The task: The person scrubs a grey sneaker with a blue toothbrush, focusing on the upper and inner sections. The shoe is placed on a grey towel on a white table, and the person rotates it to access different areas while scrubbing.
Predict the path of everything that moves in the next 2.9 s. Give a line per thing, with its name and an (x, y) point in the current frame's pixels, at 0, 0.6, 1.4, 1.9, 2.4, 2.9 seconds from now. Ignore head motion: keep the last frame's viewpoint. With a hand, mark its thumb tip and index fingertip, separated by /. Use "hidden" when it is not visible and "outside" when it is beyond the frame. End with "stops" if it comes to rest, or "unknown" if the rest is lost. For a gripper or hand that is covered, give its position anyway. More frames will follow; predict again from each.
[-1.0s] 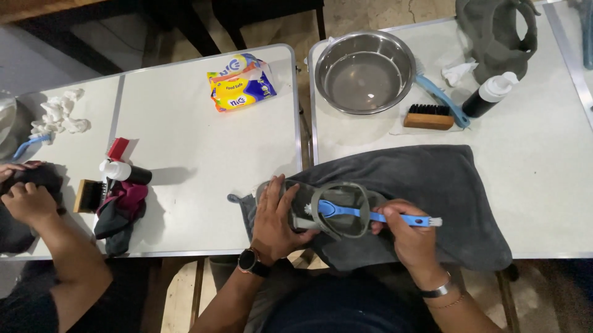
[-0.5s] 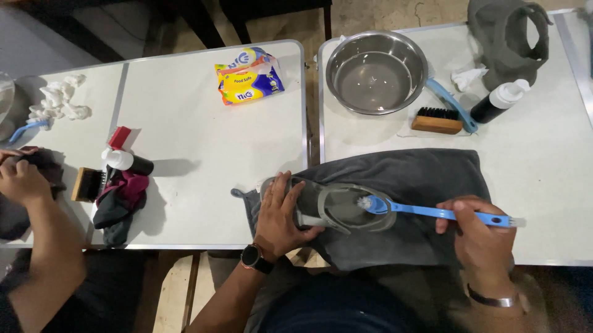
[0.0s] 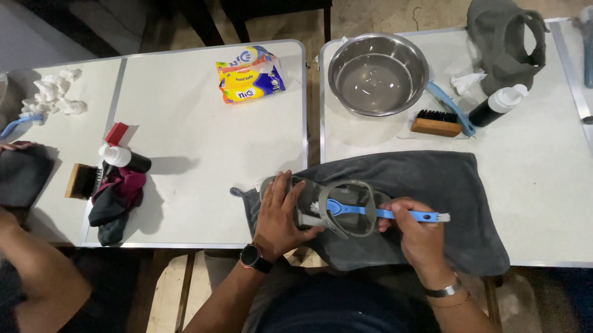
blue long-handled toothbrush: (381, 213) (442, 210) (401, 209) (413, 211) (427, 201) (470, 214)
right hand: (395, 204)/(392, 210) (454, 203)/(451, 211) (422, 196)/(418, 203) (434, 200)/(430, 204) (447, 184)/(444, 197) (491, 192)/(478, 205)

